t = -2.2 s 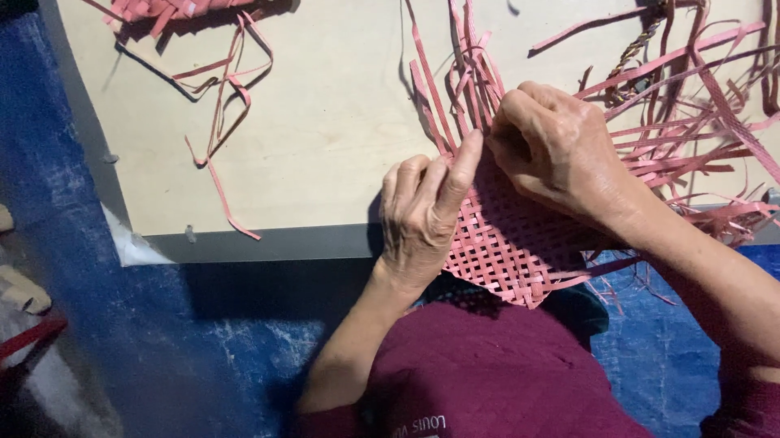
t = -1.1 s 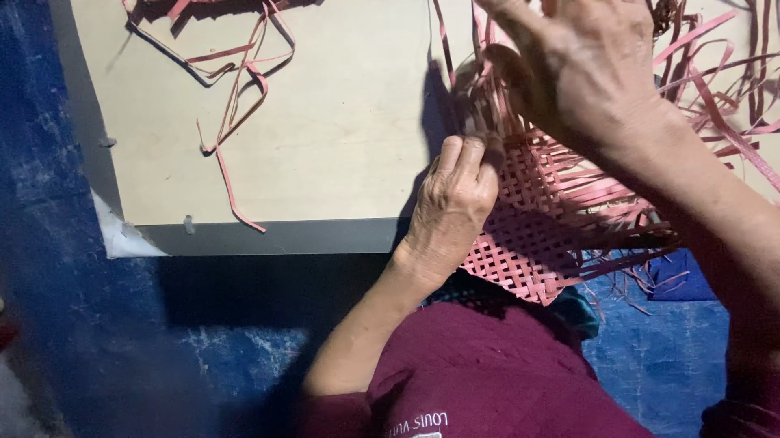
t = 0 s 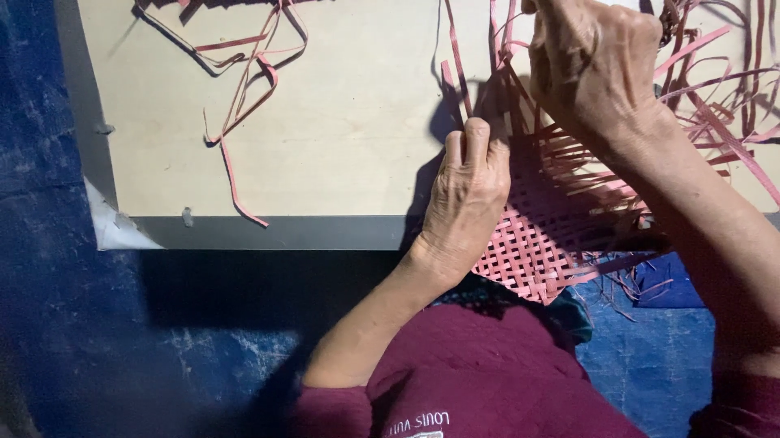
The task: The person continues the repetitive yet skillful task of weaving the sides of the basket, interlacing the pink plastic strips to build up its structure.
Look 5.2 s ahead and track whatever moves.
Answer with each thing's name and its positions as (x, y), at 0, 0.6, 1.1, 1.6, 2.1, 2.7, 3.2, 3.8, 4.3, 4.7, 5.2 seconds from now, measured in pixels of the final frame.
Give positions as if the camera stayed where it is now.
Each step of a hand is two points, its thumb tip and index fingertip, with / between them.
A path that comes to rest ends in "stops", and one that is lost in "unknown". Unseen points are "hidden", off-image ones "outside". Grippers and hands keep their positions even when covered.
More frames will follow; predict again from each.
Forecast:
left hand: (482, 157)/(489, 152) (471, 152)/(487, 131) (456, 154)/(474, 127) (458, 150)/(471, 110) (459, 133)/(469, 78) (465, 143)/(479, 110) (473, 121)/(484, 110) (463, 123)/(477, 119) (495, 160)/(490, 135) (495, 170)/(494, 132) (499, 175)/(506, 148)
right hand: (565, 26)/(538, 1) (552, 32)/(531, 18) (554, 44)/(521, 46) (501, 54)/(496, 64) (517, 67)/(540, 73) (497, 83)/(499, 71) (528, 89)/(520, 81) (543, 102)/(544, 98) (527, 116)/(522, 115) (537, 139)/(521, 123) (561, 155)/(560, 132)

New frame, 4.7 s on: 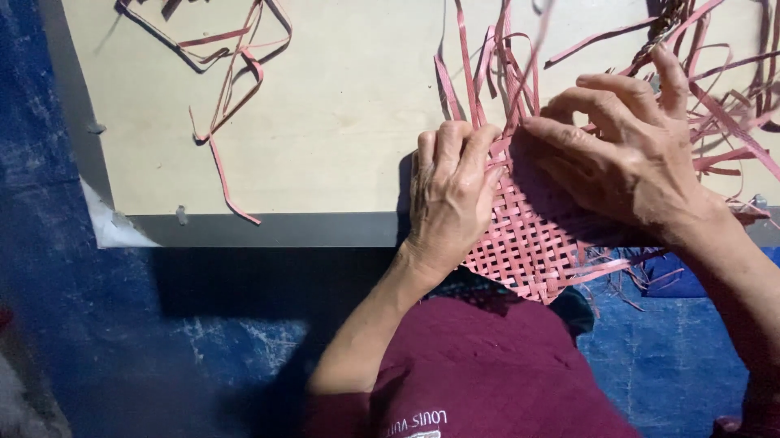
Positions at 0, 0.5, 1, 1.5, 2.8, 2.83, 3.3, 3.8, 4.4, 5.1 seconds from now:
left hand: (496, 167)/(494, 128) (501, 173)/(507, 145) (500, 169)/(511, 143) (501, 172)/(517, 143) (507, 141)/(509, 138) (506, 136)/(510, 137) (513, 136)/(516, 146) (491, 154)/(509, 142) (461, 152)/(513, 112) (528, 189)/(528, 169)
right hand: (542, 134)/(524, 118) (568, 150)/(566, 126) (586, 123)/(568, 129) (578, 127)/(568, 132) (556, 153)/(532, 129) (558, 153)/(535, 131) (552, 155)/(541, 143) (551, 162)/(532, 129) (550, 164)/(528, 137) (558, 162)/(529, 131)

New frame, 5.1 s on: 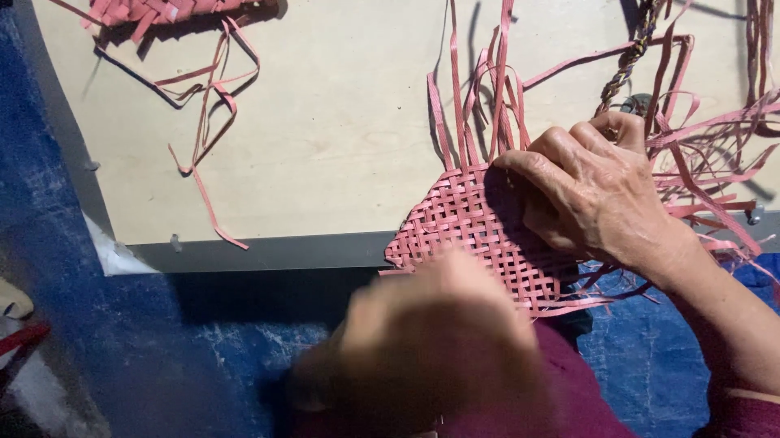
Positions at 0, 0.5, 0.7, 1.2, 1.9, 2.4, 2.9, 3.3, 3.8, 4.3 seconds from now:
left hand: (483, 226)/(484, 203) (477, 191)/(463, 172) (474, 190)/(483, 159) (497, 186)/(507, 173) (471, 170)/(501, 145) (497, 160)/(504, 139) (497, 158)/(502, 142) (476, 181)/(498, 145) (494, 157)/(502, 145) (498, 155)/(503, 139)
right hand: (527, 185)/(495, 156) (523, 184)/(492, 155) (520, 186)/(501, 154) (568, 173)/(557, 157) (523, 108)/(527, 89) (508, 119)/(515, 110) (506, 120)/(526, 108) (526, 133)/(544, 120) (517, 113)/(557, 115) (530, 119)/(536, 116)

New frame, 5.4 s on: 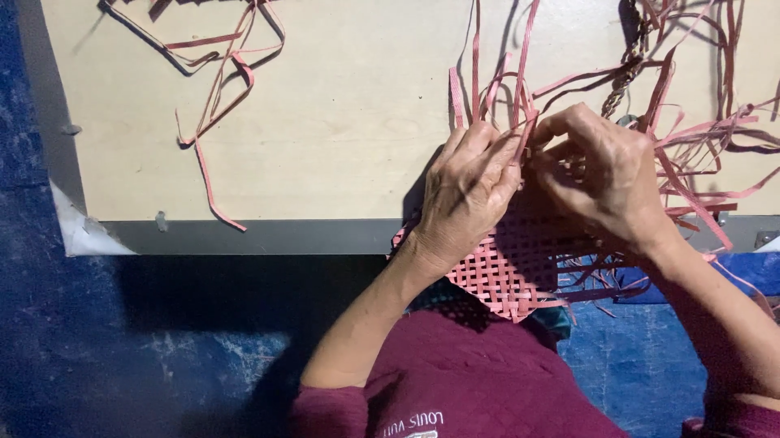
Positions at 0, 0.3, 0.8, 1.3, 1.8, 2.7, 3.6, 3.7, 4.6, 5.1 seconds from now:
left hand: (508, 152)/(525, 127) (500, 156)/(519, 138) (503, 162)/(507, 158) (519, 150)/(514, 122) (522, 185)/(508, 147) (515, 175)/(512, 151) (504, 167)/(515, 163) (501, 167)/(514, 162) (506, 163)/(510, 152) (474, 158)/(507, 136)
right hand: (536, 157)/(538, 139) (527, 164)/(533, 143) (535, 164)/(532, 151) (540, 192)/(547, 178) (535, 169)/(535, 150) (532, 158)/(537, 142) (548, 166)/(551, 161) (542, 168)/(542, 143) (540, 152)/(517, 145) (533, 165)/(528, 168)

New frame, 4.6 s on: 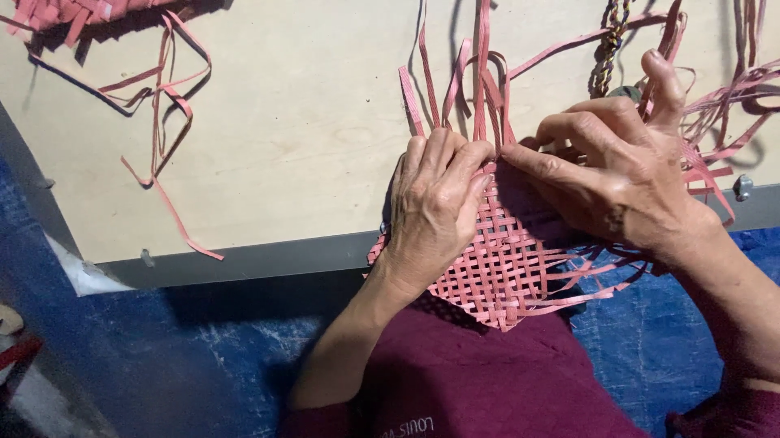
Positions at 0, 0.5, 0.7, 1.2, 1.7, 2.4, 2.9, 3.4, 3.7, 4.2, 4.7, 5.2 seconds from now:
pink open-weave basket panel with long loose strips: (479, 246) (479, 246) (478, 247) (479, 248) (479, 246) (487, 252) (492, 253) (495, 253) (494, 253) (488, 251) stops
left hand: (486, 167)/(487, 157) (452, 161)/(483, 137) (440, 138)/(482, 127) (457, 174)/(445, 134) (459, 200)/(442, 173) (476, 201)/(477, 190) (468, 204)/(496, 165) (474, 203)/(499, 163) (476, 196)/(501, 172) (479, 206)/(491, 187) (475, 202)/(499, 190) (474, 183)/(523, 156)
right hand: (526, 148)/(498, 144) (517, 166)/(514, 167) (513, 163)/(518, 170) (527, 163)/(513, 161) (528, 163)/(509, 154) (537, 165)/(509, 152) (537, 168)/(517, 156) (539, 169)/(518, 158) (539, 171)/(520, 156) (576, 193)/(572, 155) (545, 223)/(514, 172) (636, 138)/(613, 118)

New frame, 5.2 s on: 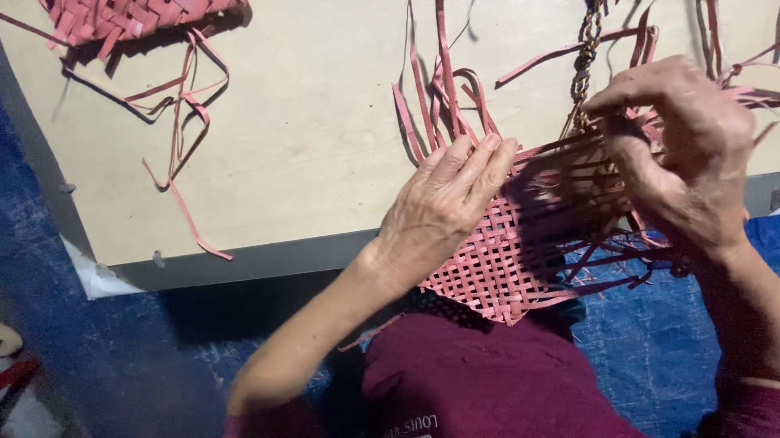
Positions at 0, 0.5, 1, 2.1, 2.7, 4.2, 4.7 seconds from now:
pink open-weave basket panel with long loose strips: (481, 237) (484, 244) (479, 237) (478, 236) (475, 240) (480, 218) (476, 229)
left hand: (469, 177)/(512, 148) (477, 188)/(500, 166) (475, 187)/(481, 188) (457, 193)/(505, 160) (474, 185)/(497, 146) (466, 143)/(492, 115) (481, 155)/(503, 136)
right hand: (613, 128)/(590, 110) (502, 87)/(491, 82) (496, 69)/(505, 52) (490, 96)/(492, 76) (563, 196)/(559, 185) (595, 236)/(561, 172) (569, 257)/(532, 202)

